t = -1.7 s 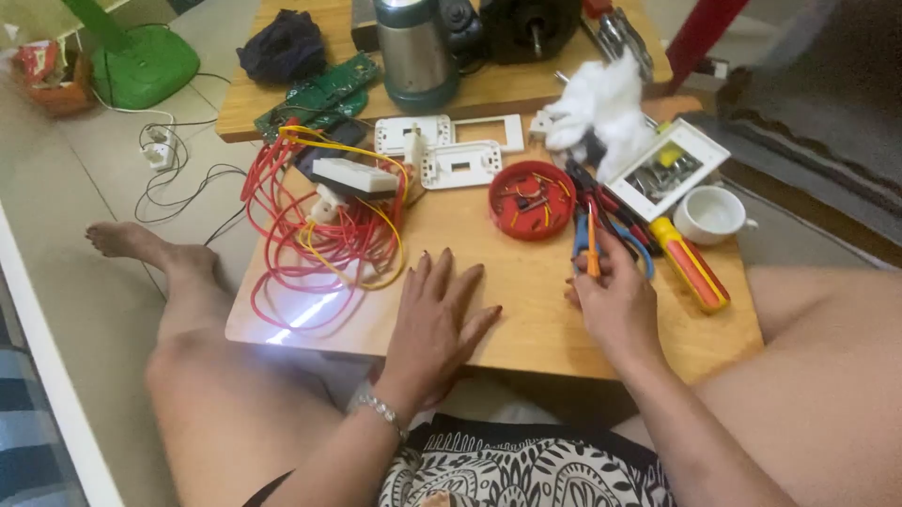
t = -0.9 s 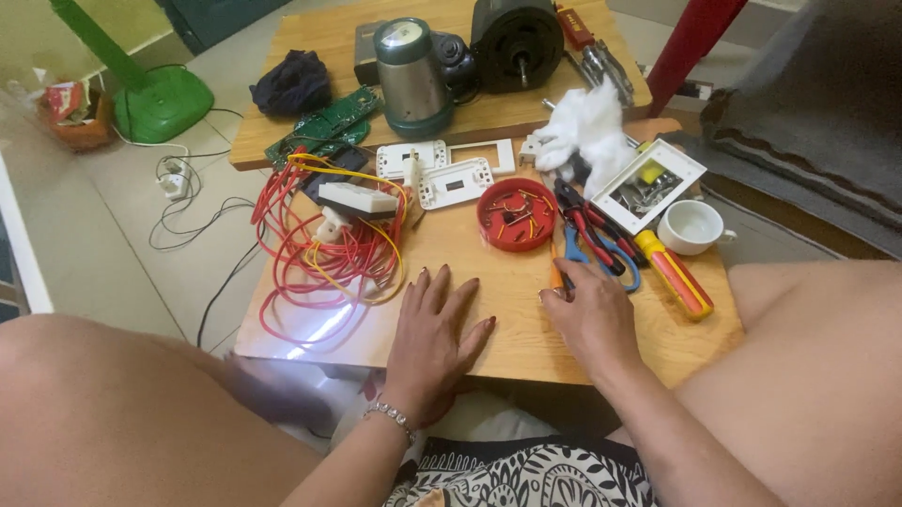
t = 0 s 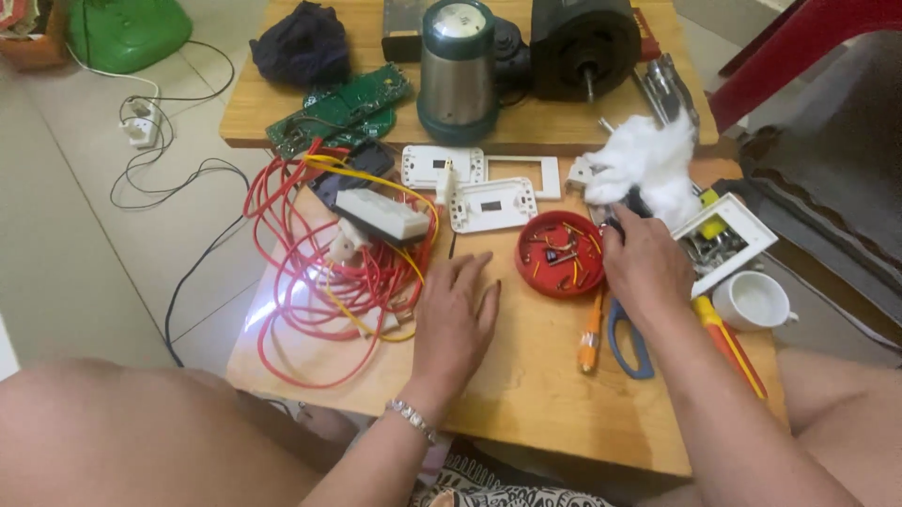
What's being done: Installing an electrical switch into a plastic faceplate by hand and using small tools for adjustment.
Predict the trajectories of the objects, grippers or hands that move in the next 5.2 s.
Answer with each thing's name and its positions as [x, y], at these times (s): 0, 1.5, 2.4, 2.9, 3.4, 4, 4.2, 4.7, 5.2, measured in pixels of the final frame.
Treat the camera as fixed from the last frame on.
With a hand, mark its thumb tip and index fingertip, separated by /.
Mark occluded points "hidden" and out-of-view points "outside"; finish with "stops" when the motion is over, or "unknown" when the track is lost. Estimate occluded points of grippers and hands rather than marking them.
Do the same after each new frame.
white plastic switch mounting plate: [492, 204] [511, 281] [510, 383] [511, 378] [522, 390] [529, 386] [526, 384] [531, 379] [533, 373]
small tuft of white cotton: hidden [659, 283] [587, 375] [632, 356] [616, 357] [637, 361] [632, 365] [606, 374] [608, 367]
left hand: [497, 287]/[493, 255] [467, 290]/[464, 296] [499, 416]/[475, 359] [472, 390]/[475, 353] [473, 377]/[486, 354] [523, 439]/[503, 351] [520, 432]/[501, 344] [525, 429]/[493, 335] [522, 411]/[490, 333]
right hand: [608, 232]/[615, 214] [697, 295]/[699, 267] [593, 391]/[580, 368] [643, 367]/[630, 338] [619, 375]/[617, 348] [654, 363]/[647, 347] [649, 365]/[657, 341] [616, 381]/[608, 359] [614, 374]/[618, 354]

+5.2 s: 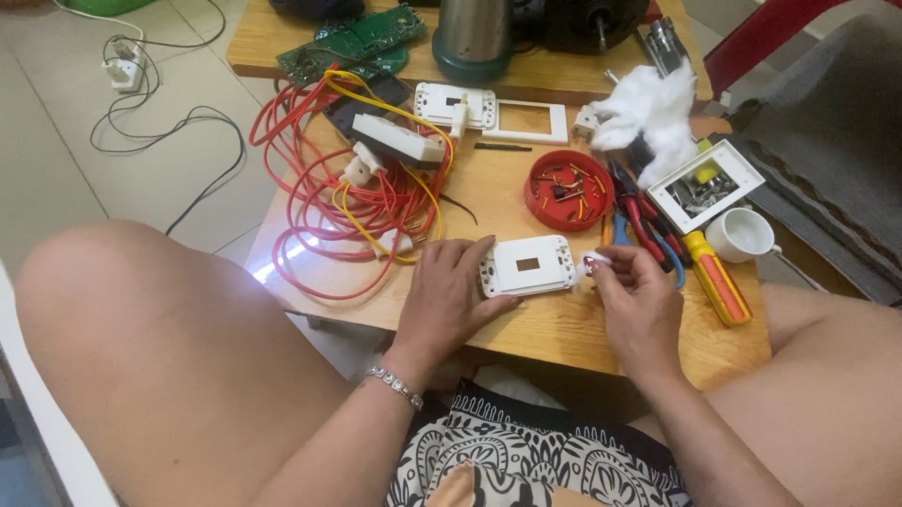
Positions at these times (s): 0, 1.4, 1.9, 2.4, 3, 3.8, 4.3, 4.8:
white plastic switch mounting plate: [527, 266] [525, 262] [525, 262] [525, 263] [494, 276] [515, 265] [524, 268] [523, 267]
small tuft of white cotton: [592, 263] [535, 269] [521, 275] [554, 251] hidden hidden [558, 254] [557, 255]
right hand: [597, 267]/[601, 253] [538, 277]/[538, 269] [530, 273]/[527, 268] [554, 261]/[555, 253] [494, 254]/[498, 246] [519, 256]/[519, 254] [559, 258]/[561, 254] [563, 258]/[567, 254]

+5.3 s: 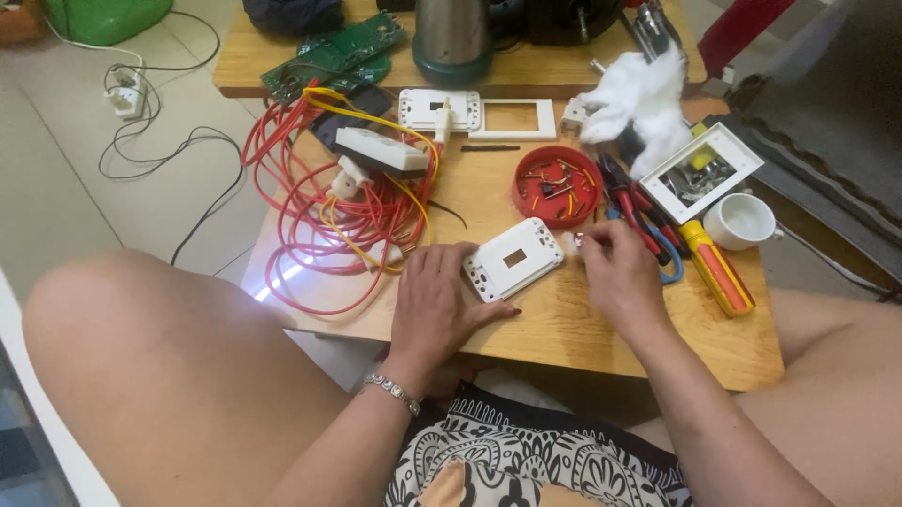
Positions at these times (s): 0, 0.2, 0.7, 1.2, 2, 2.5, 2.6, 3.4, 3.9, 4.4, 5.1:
white plastic switch mounting plate: [513, 259] [506, 252] [497, 240] [498, 238] [512, 247] [506, 253] [506, 252] [506, 253] [493, 243] [489, 268] [490, 270]
small tuft of white cotton: [572, 242] [566, 253] [565, 236] [531, 248] [543, 232] [534, 253] [537, 252] [538, 264] [528, 268] [535, 254] [535, 250]
left hand: [516, 311]/[472, 246] [514, 303]/[462, 222] [493, 256]/[479, 248] [498, 257]/[487, 236] [508, 263]/[500, 239] [510, 267]/[502, 250] [504, 264]/[501, 247] [504, 264]/[502, 245] [499, 258]/[498, 239] [518, 277]/[499, 259] [513, 271]/[500, 267]
right hand: [582, 246]/[586, 242] [570, 252]/[569, 241] [575, 242]/[573, 230] [533, 252]/[536, 243] [548, 237]/[550, 230] [537, 265]/[537, 249] [541, 259]/[536, 244] [543, 270]/[538, 255] [529, 275]/[529, 261] [542, 262]/[535, 244] [540, 256]/[537, 242]

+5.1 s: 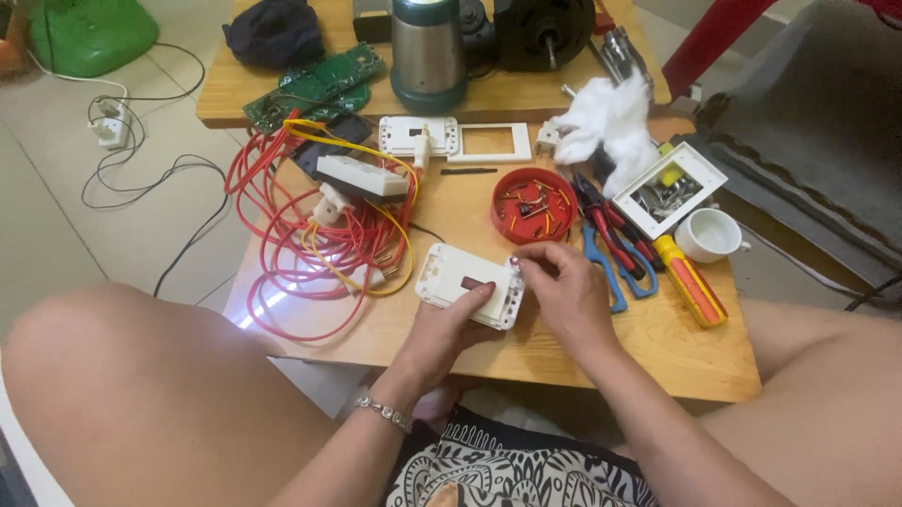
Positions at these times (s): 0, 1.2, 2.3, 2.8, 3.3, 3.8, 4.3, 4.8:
white plastic switch mounting plate: [471, 284] [478, 290] [480, 285] [471, 276] [459, 268] [455, 260] stops
small tuft of white cotton: [514, 263] [514, 268] [511, 271] [510, 278] [491, 284] [498, 267] stops
left hand: [492, 285]/[482, 281] [500, 302]/[479, 278] [512, 322]/[497, 286] [506, 302]/[490, 275] [462, 267]/[471, 265] [458, 263]/[466, 255] stops
right hand: [519, 269]/[516, 256] [519, 276]/[516, 270] [514, 275]/[513, 268] [512, 282]/[509, 270] [496, 291]/[492, 280] [503, 275]/[505, 268] [498, 272]/[499, 267] [493, 266]/[499, 264]

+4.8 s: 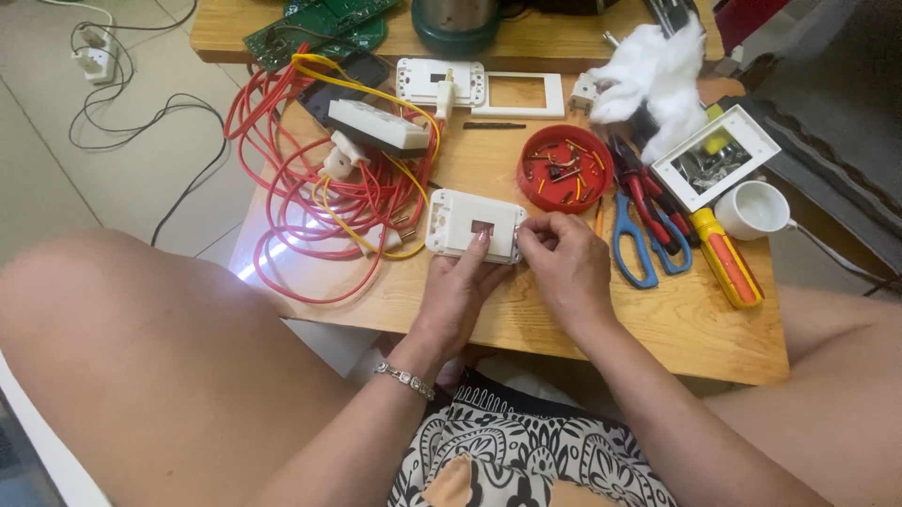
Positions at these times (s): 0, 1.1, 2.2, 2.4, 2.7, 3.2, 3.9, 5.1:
white plastic switch mounting plate: [478, 228] [481, 229] [494, 230] [496, 233] [497, 232] [504, 235] [498, 232] [507, 245]
small tuft of white cotton: [519, 232] [538, 222] [541, 226] [544, 225] [539, 225] [548, 223] stops
left hand: [485, 233]/[493, 223] [482, 232]/[490, 226] [491, 230]/[495, 220] [493, 234]/[495, 221] [497, 236]/[497, 219] [505, 242]/[505, 223] [494, 232]/[498, 223] [514, 256]/[494, 215]
right hand: [518, 237]/[524, 235] [542, 227]/[538, 215] [548, 230]/[546, 214] [549, 232]/[543, 215] [545, 229]/[541, 220] [555, 229]/[557, 221] [549, 238]/[545, 224] [549, 231]/[547, 221]

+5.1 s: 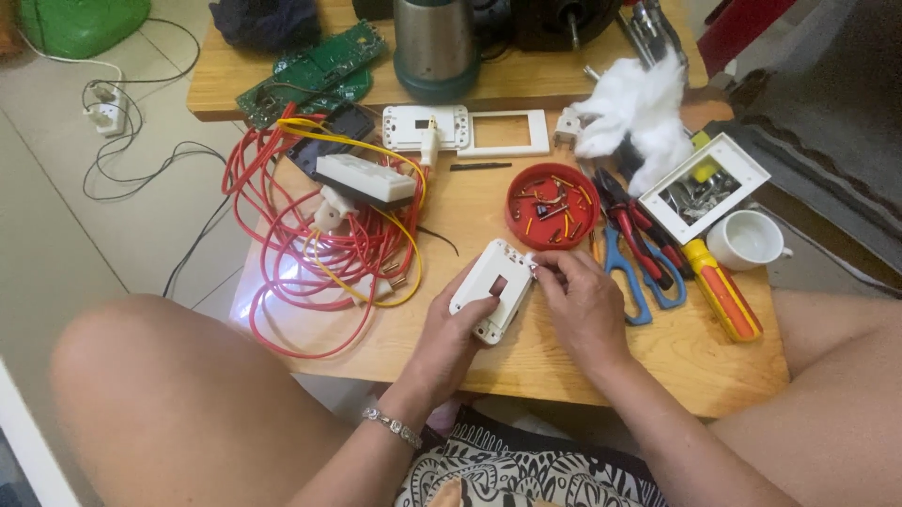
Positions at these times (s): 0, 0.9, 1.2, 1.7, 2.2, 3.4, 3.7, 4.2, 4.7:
white plastic switch mounting plate: [495, 290] [491, 283] [489, 282] [485, 278] [483, 277] [485, 277] [478, 271] [487, 271] [486, 267]
small tuft of white cotton: [534, 268] [531, 268] [532, 266] [519, 275] [518, 271] [525, 257] [504, 284] [533, 254] [529, 254]
left hand: [499, 304]/[482, 258] [491, 288]/[477, 253] [488, 285]/[474, 251] [483, 280]/[472, 251] [477, 277]/[471, 251] [463, 265]/[470, 248] [457, 267]/[460, 248] [459, 263]/[468, 245] [457, 264]/[469, 246]
right hand: [537, 272]/[534, 263] [533, 276]/[531, 266] [535, 271]/[531, 257] [522, 279]/[519, 269] [522, 278]/[518, 269] [531, 263]/[530, 254] [507, 286]/[508, 282] [535, 262]/[531, 252] [532, 258]/[534, 247]

